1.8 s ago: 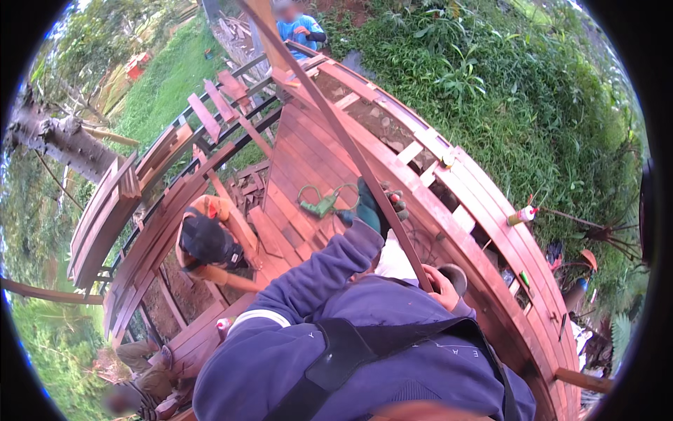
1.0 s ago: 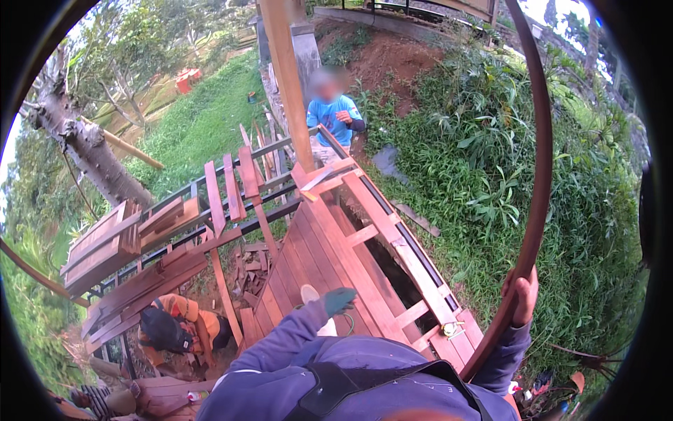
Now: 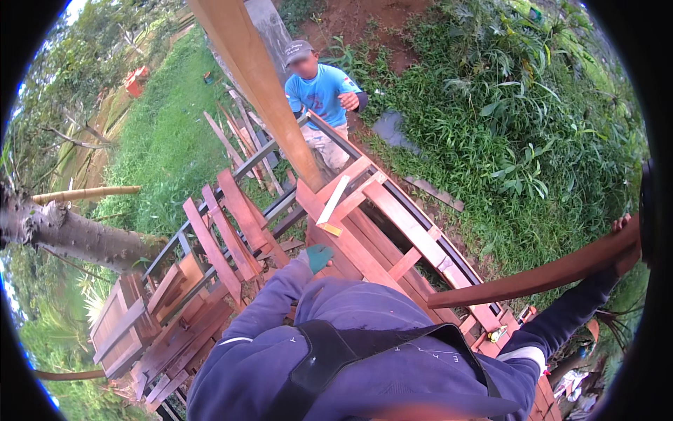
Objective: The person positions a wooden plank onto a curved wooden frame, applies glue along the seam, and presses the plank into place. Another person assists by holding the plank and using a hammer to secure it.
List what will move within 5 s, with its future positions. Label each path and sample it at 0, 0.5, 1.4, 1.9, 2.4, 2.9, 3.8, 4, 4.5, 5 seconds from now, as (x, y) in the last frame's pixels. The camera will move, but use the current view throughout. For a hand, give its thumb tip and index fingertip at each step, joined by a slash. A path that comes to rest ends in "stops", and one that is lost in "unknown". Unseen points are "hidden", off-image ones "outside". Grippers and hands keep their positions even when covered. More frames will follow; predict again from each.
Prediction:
long reddish wooden plank with a mitred end: (578, 265) (561, 217) (488, 300) (474, 302) (441, 258) (432, 240) (428, 223) (420, 199) (387, 186) (367, 178)
left hand: (332, 256)/(332, 257) (388, 236)/(395, 198) (363, 205)/(387, 186) (426, 230)/(408, 224) (388, 190)/(377, 185) (396, 187)/(383, 182) (405, 205)/(402, 199) (410, 209)/(406, 201) (393, 217)/(394, 208) (302, 273)/(299, 278)
right hand: (639, 236)/(626, 213) (607, 207)/(595, 197) (511, 348)/(512, 344) (446, 285)/(445, 280) (448, 273)/(437, 276) (441, 251)/(433, 259) (443, 254)/(456, 256) (452, 257)/(463, 262) (455, 261)/(467, 260) (369, 282)/(373, 276)

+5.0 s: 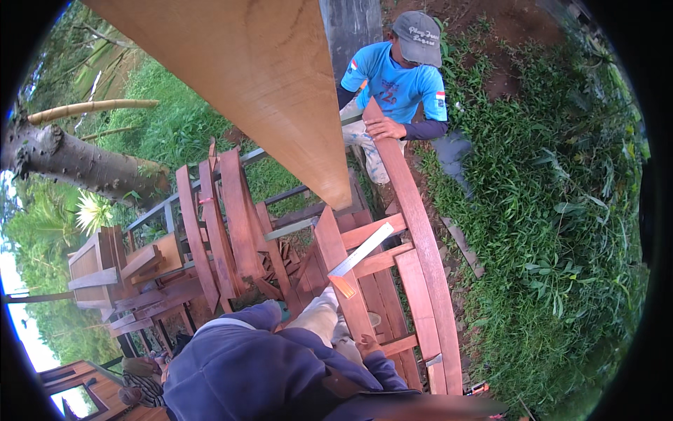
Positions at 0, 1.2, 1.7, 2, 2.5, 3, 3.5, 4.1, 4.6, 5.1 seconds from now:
left hand: (289, 313)/(285, 312) (301, 224)/(297, 231) (304, 228)/(299, 234) (303, 227)/(298, 233) (303, 230)/(298, 235) (303, 230)/(298, 235) (303, 220)/(297, 220) (284, 327)/(282, 324) (309, 287)/(301, 286) (369, 285)/(362, 276)
right hand: (355, 343)/(362, 335) (503, 203)/(560, 193) (489, 198)/(546, 179) (472, 187)/(528, 165) (453, 174)/(512, 148) (439, 164)/(502, 129) (402, 157)/(438, 95) (364, 329)/(378, 316) (373, 408)/(372, 410) (331, 413)/(329, 409)

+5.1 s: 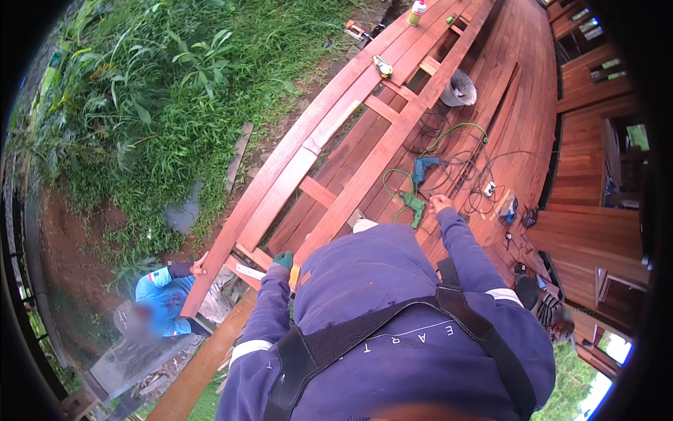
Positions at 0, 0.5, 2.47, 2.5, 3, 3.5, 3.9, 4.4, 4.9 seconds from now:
long reddish wooden plank with a mitred end: (276, 163) (276, 163) (328, 146) (327, 145) (324, 145) (322, 146) (326, 139) (321, 138) (301, 158)
hammer with a wooden handle: (332, 124) (332, 124) (360, 39) (360, 38) (355, 34) (353, 30) (360, 43) (406, 76) (402, 81)
left hand: (287, 251)/(287, 258) (286, 233)/(280, 234) (309, 143)/(290, 136) (309, 142)/(290, 136) (309, 141)/(290, 134) (308, 141)/(289, 136) (307, 143)/(289, 136) (302, 144)/(285, 138) (317, 173)/(302, 182)
right hand: (429, 197)/(429, 199) (419, 266)/(419, 267) (368, 49)/(364, 48) (367, 48)/(363, 47) (364, 46)/(363, 47) (359, 47)/(362, 49) (376, 65)/(375, 58) (414, 100)/(419, 97) (392, 105)/(393, 108)

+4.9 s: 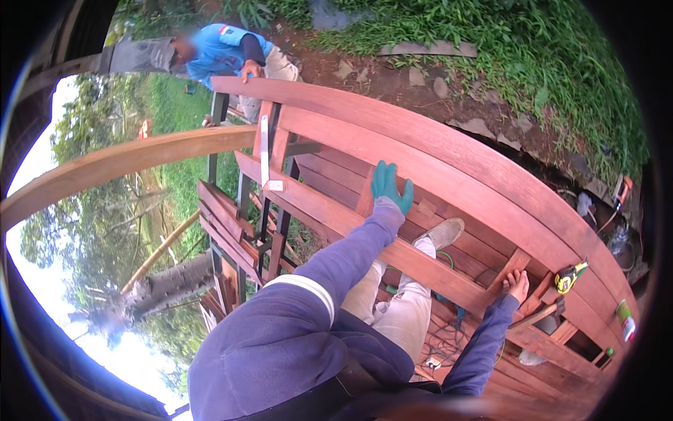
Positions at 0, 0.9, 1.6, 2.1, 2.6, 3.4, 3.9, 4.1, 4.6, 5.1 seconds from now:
long reddish wooden plank with a mitred end: (442, 140) (442, 140) (443, 153) (445, 161) (467, 167) (428, 138) (448, 143) stops
left hand: (408, 182)/(390, 163) (358, 149)/(353, 157) (424, 138)/(414, 112) (427, 141)/(416, 116) (418, 136)/(409, 112) (388, 131)/(370, 112) (330, 138)/(340, 144) (338, 133)/(348, 134) (340, 136)/(354, 141) (352, 139)/(361, 138)
right hand: (525, 272)/(523, 271) (513, 239)/(517, 245) (533, 199)/(553, 190) (533, 204)/(554, 197) (522, 204)/(548, 195) (535, 196)/(555, 188) (488, 217)/(496, 232) (497, 211)/(496, 216) (494, 212)/(492, 219) (491, 204)/(487, 212)

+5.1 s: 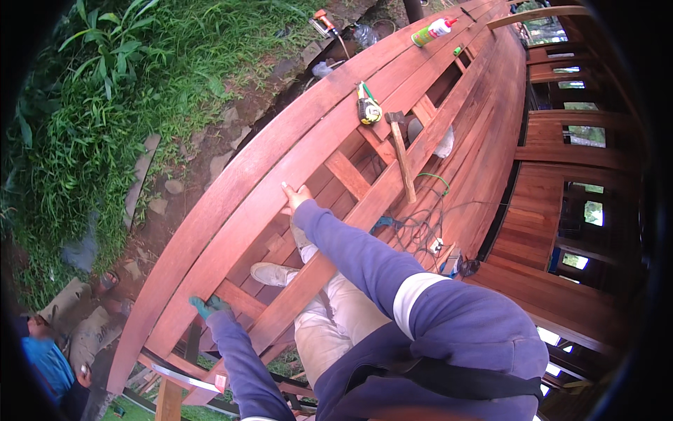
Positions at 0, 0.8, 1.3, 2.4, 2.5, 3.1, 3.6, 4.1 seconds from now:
long reddish wooden plank with a mitred end: (218, 200) (218, 200) (218, 200) (197, 231) (193, 235) (210, 252) (245, 239) (256, 262)
left hand: (190, 298)/(193, 289) (189, 300)/(195, 288) (189, 299)/(194, 287) (220, 258)/(185, 272) (204, 262)/(174, 277) (188, 286)/(171, 293) (202, 301)/(185, 301) (213, 304)/(197, 302)
right hand: (281, 181)/(289, 186) (280, 183)/(286, 188) (281, 184)/(287, 188) (257, 172)/(253, 149) (257, 172)/(254, 148) (276, 176)/(273, 155) (290, 208)/(285, 189) (292, 225)/(301, 205)

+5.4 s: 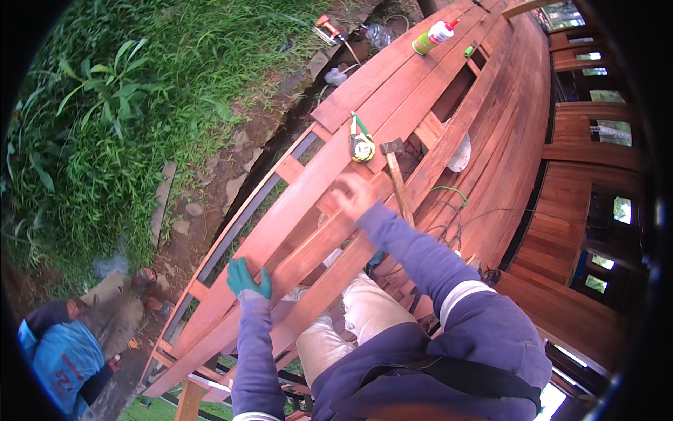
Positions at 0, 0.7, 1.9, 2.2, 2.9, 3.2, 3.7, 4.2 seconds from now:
green and white glue bottle with a red nozzle: (433, 37) (435, 38) (312, 203) (319, 169) (318, 167) (318, 166) (322, 172) (317, 169)
left hand: (266, 270)/(243, 257) (309, 214)/(273, 195) (299, 232)/(305, 232) (290, 246)/(253, 228) (280, 256)/(253, 226) stops
right hand: (339, 194)/(339, 181) (431, 33)/(451, 33) (316, 202)/(308, 203) (318, 163)/(314, 167) (320, 162)/(314, 165) (320, 160)/(313, 165) (325, 164)/(319, 168) (319, 164)/(315, 167)

